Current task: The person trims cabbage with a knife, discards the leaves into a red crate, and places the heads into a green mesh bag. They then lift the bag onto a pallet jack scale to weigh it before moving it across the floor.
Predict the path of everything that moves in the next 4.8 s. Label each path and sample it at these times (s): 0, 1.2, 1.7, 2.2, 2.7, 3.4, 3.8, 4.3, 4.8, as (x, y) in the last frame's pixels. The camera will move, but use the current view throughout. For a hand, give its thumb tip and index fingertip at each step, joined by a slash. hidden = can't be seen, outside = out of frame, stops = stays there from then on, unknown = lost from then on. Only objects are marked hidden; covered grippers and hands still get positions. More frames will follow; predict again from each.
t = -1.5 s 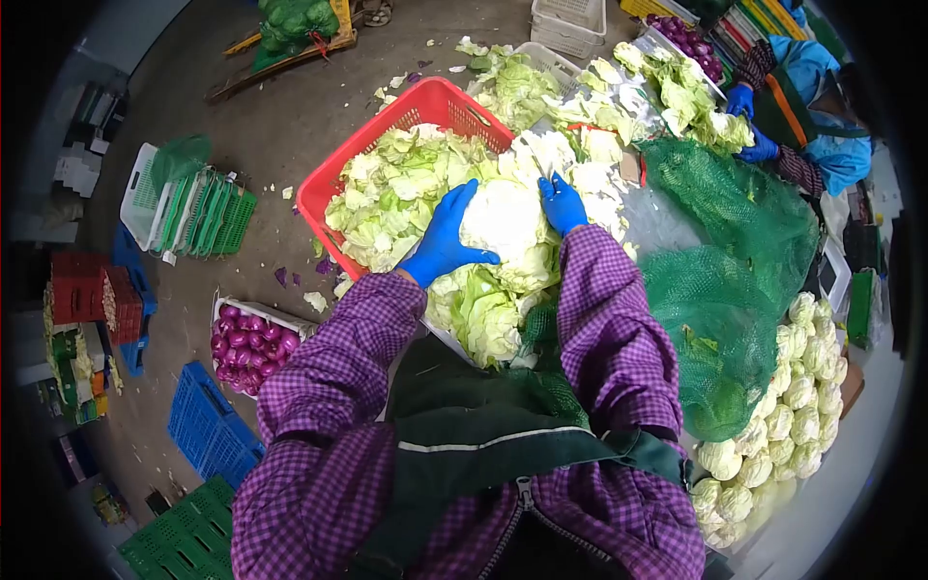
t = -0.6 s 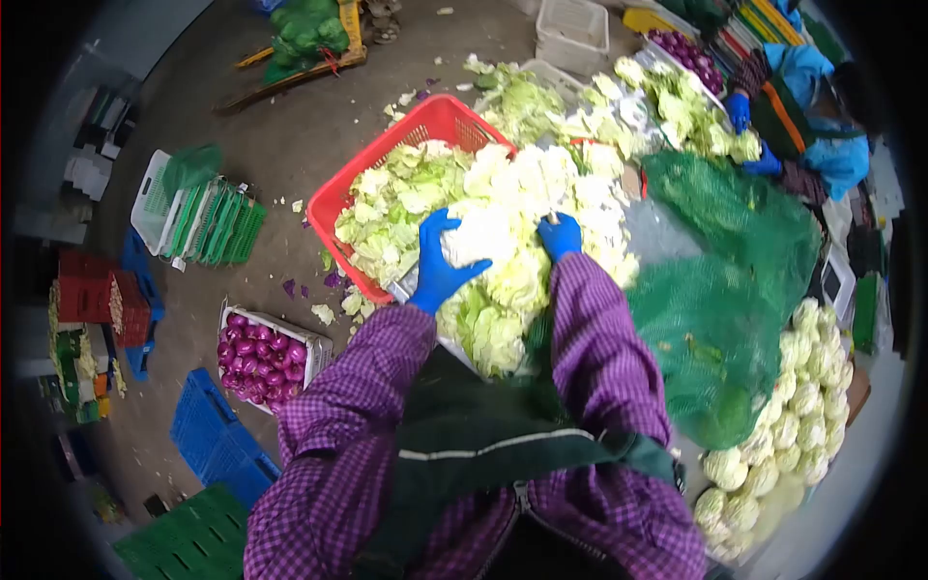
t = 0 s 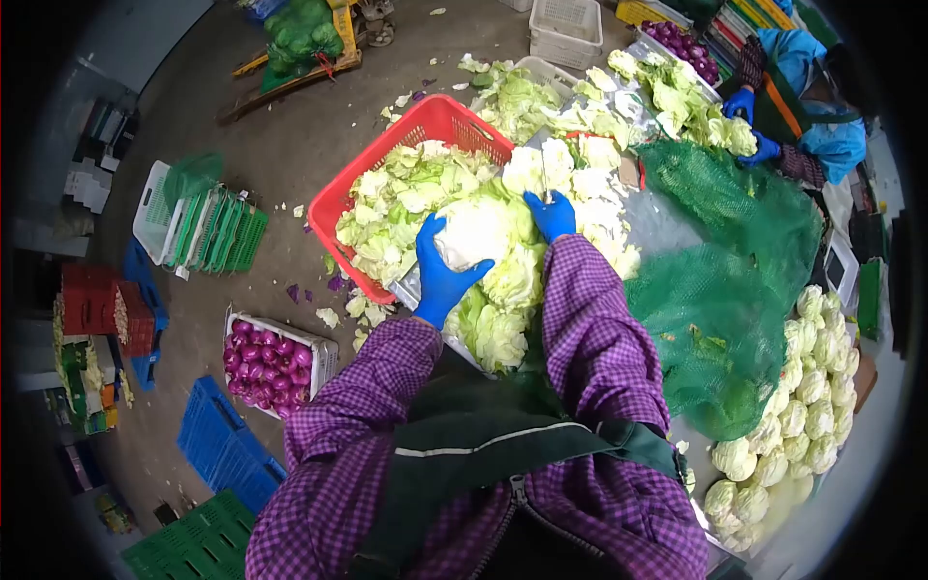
pale cabbage head: (474, 233) (392, 216) (395, 245) (482, 242) (521, 237) (500, 254) (480, 273) (497, 250) (493, 247)
curved knife with wooden handle: (547, 186) (474, 236) (525, 140) (528, 253) (538, 252) (548, 234) (523, 215) hidden hidden
left hand: (491, 263)/(443, 220) (361, 233)/(383, 210) (346, 246)/(386, 224) (480, 275)/(448, 214) (527, 268)/(506, 200) (484, 274)/(461, 230) (473, 266)/(461, 235) (497, 251)/(464, 234) (495, 248)/(463, 236)
right hand: (522, 197)/(544, 195) (447, 255)/(484, 194) (493, 179)/(511, 158) (514, 272)/(522, 257) (545, 281)/(549, 275) (537, 259)/(538, 259) (510, 244)/(507, 236) (519, 279)/(540, 243) (530, 264)/(542, 232)

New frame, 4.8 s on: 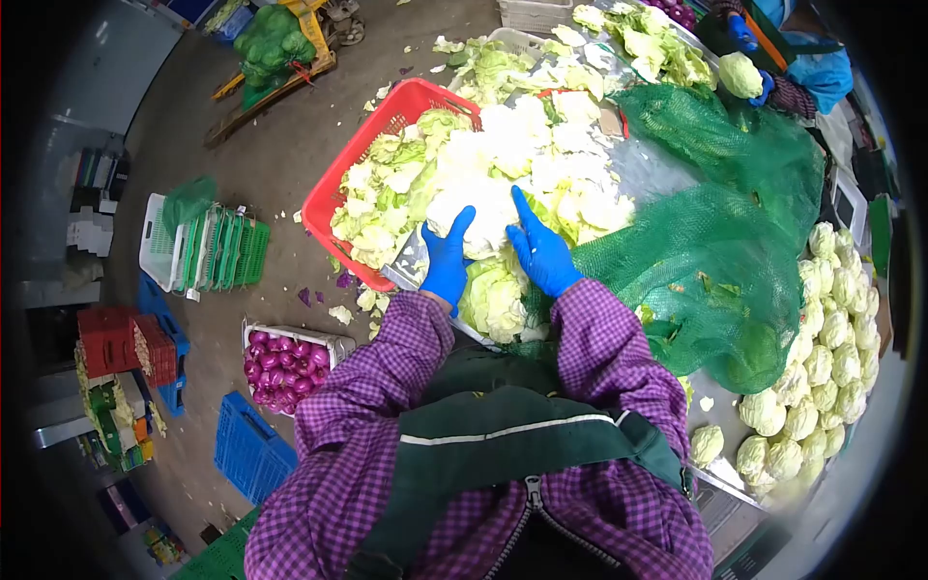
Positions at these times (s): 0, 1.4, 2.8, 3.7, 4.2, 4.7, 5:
pale cabbage head: (473, 215) (456, 227) (473, 203) (470, 209) (470, 209) (455, 210) (453, 241)
curved knife with wooden handle: hidden hidden (517, 174) (514, 156) (512, 147) (520, 156) (507, 168)
left hand: (472, 215)/(443, 210) (461, 240)/(424, 207) (456, 240)/(462, 161) (463, 243)/(444, 173) (463, 246)/(446, 175) (474, 240)/(422, 190) (455, 282)/(435, 219)
right hand: (513, 227)/(521, 193) (479, 184)/(482, 164) (499, 217)/(512, 196) (523, 232)/(537, 193) (515, 161)/(515, 152) (524, 177)/(520, 171) (552, 196)/(578, 164)

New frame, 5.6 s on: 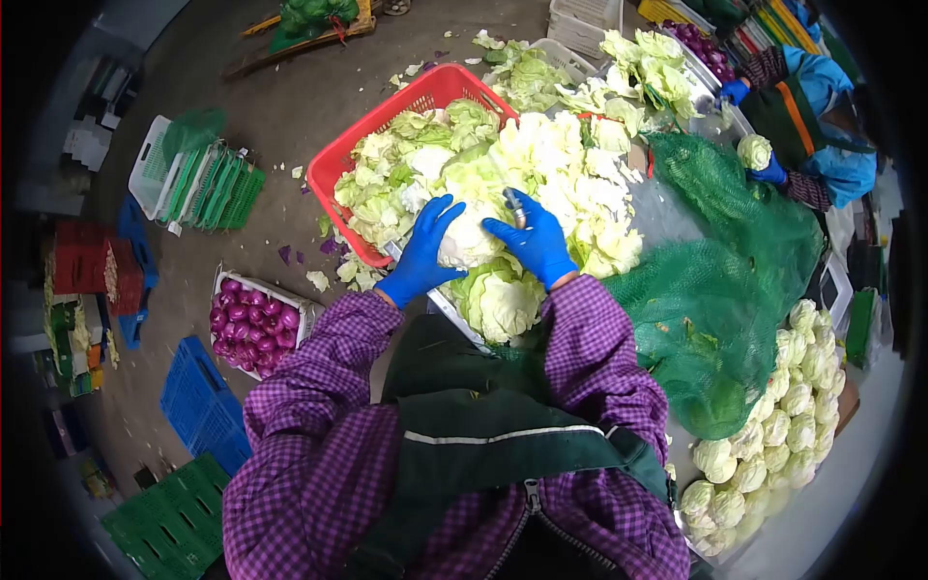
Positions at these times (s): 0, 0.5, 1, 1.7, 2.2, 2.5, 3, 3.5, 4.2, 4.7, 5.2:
pale cabbage head: (468, 235) (464, 230) (474, 231) (442, 189) (453, 193) (454, 203) (454, 201) (467, 207) (474, 206) (464, 208) (483, 233)
curved knife with wooden handle: (510, 196) (523, 189) (534, 183) (524, 173) (500, 186) (520, 188) (517, 206) (495, 214) (516, 196) (574, 202) (591, 192)
left hand: (468, 274)/(458, 204) (470, 268)/(441, 196) (479, 281)/(448, 204) (455, 222)/(419, 173) (451, 196)/(434, 178) (449, 204)/(438, 191) (455, 201)/(443, 187) (439, 185)/(467, 192) (445, 187)/(470, 196) (421, 188)/(465, 190) (442, 215)/(494, 229)
right hand: (494, 222)/(509, 195) (488, 228)/(498, 193) (516, 216)/(513, 208) (495, 210)/(526, 183) (479, 235)/(516, 181) (502, 241)/(520, 198) (496, 218)/(514, 195) (484, 242)/(515, 205) (506, 228)/(516, 221) (547, 236)/(561, 217) (507, 272)/(518, 219)

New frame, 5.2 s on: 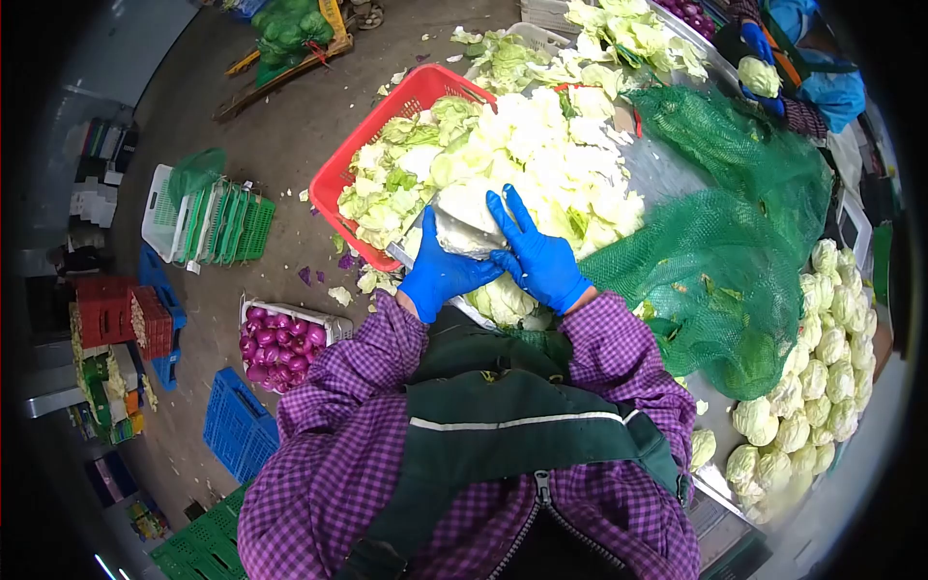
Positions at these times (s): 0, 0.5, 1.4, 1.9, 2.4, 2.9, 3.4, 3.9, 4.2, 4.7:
pale cabbage head: (470, 217) (477, 227) (475, 224) (472, 242) (450, 227) (467, 227) (450, 204) (437, 204) (468, 238) (478, 236)
curved knife with wooden handle: (570, 157) (585, 143) (558, 174) (533, 221) (623, 157) (531, 210) (521, 222) (592, 265) (535, 255) (562, 256)
left hand: (429, 208)/(484, 213) (435, 212)/(473, 211) (430, 217)/(459, 209) (437, 274)/(449, 204) (404, 213)/(443, 208) (415, 200)/(456, 203) (391, 210)/(426, 187) (381, 210)/(435, 181) (397, 204)/(457, 200) (487, 295)/(442, 190)
right hand: (498, 251)/(496, 196) (571, 176)/(575, 154) (541, 205)/(540, 201) (525, 228)/(522, 233) (611, 139)/(602, 137) (512, 220)/(510, 213) (505, 239)/(504, 230) (565, 285)/(566, 270) (518, 263)/(519, 237) (538, 257)/(538, 231)

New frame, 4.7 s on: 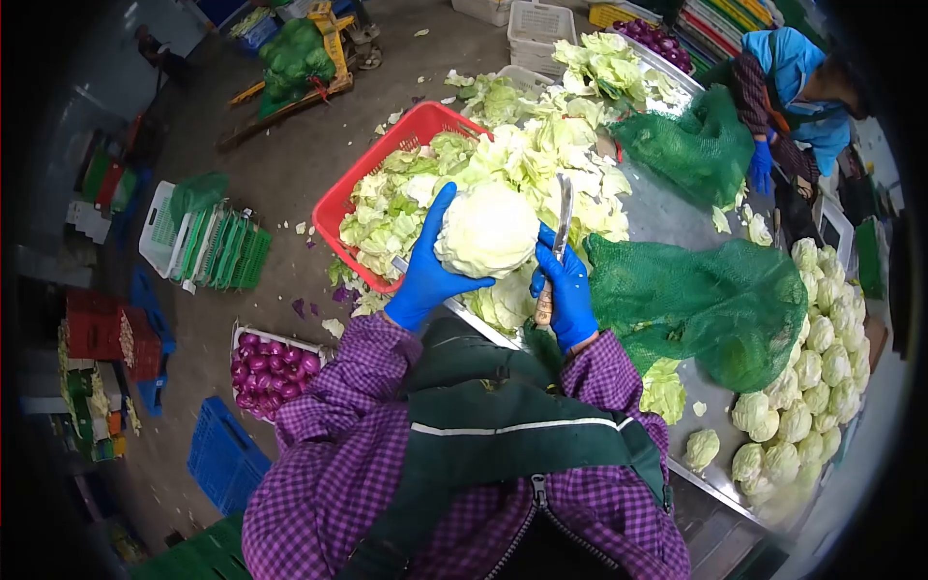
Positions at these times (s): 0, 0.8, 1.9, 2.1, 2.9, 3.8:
pale cabbage head: (486, 231) (487, 239) (490, 295) (491, 299) (491, 311) (489, 297)
curved knife with wooden handle: (558, 249) (587, 230) (578, 238) (542, 247) (554, 267) (586, 260)
left hand: (496, 279)/(455, 189) (471, 287)/(465, 216) (465, 342)/(488, 245) (463, 342)/(496, 247) (459, 351)/(498, 267) (468, 320)/(480, 264)
right hand: (538, 250)/(536, 231) (547, 256)/(548, 246) (561, 260)/(566, 236) (529, 281)/(520, 257) (544, 309)/(542, 300) (576, 280)/(578, 268)

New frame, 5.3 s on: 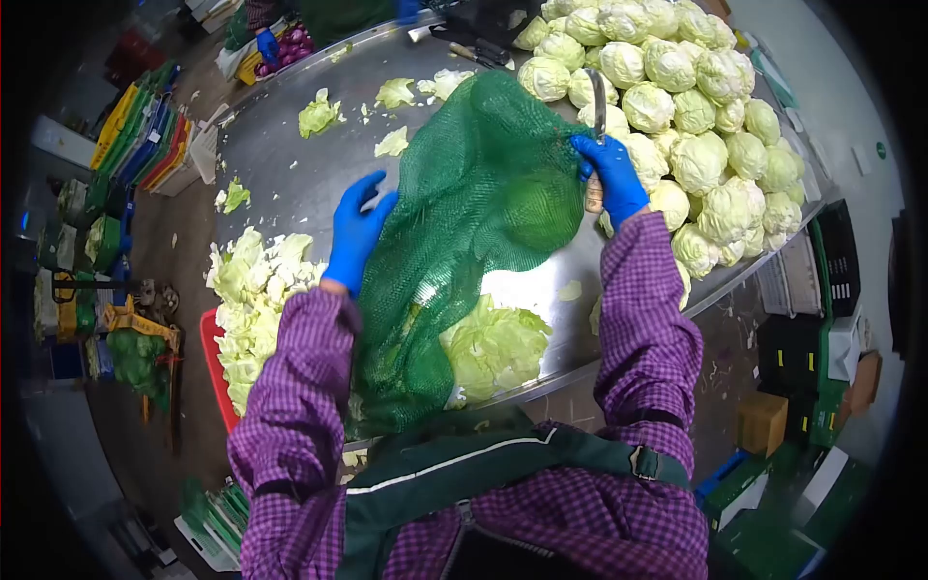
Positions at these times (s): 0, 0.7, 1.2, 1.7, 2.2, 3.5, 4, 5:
curved knife with wooden handle: (597, 138) hidden hidden (508, 258) (508, 258) (508, 258) hidden hidden
green mesh bag: (464, 217) (398, 257) (337, 280) (274, 332) (328, 393) (294, 315) (330, 243) (177, 390)
green leafy cabbage head: (539, 210) hidden hidden (399, 400) (328, 449) (328, 449) (328, 449) hidden
pile of loose cabbage leaves: (264, 297) (264, 297) (264, 297) (264, 297) (264, 297) (279, 375) (268, 380) (268, 380)

